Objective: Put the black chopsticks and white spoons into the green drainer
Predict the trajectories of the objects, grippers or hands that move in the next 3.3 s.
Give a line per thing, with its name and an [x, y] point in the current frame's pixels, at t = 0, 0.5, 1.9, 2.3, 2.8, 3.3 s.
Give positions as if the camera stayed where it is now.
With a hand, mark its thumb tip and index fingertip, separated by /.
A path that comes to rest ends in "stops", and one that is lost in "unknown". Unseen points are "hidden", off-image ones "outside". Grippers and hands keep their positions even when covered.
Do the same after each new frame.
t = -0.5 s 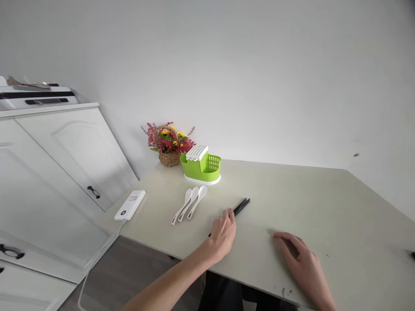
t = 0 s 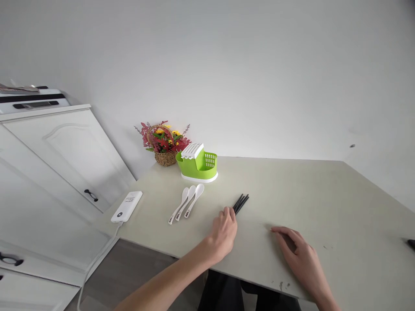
left hand: [222, 236]/[234, 215] [230, 225]/[231, 215] [194, 205]/[186, 196] [193, 203]/[186, 200] [192, 203]/[186, 204] [191, 203]/[189, 203]

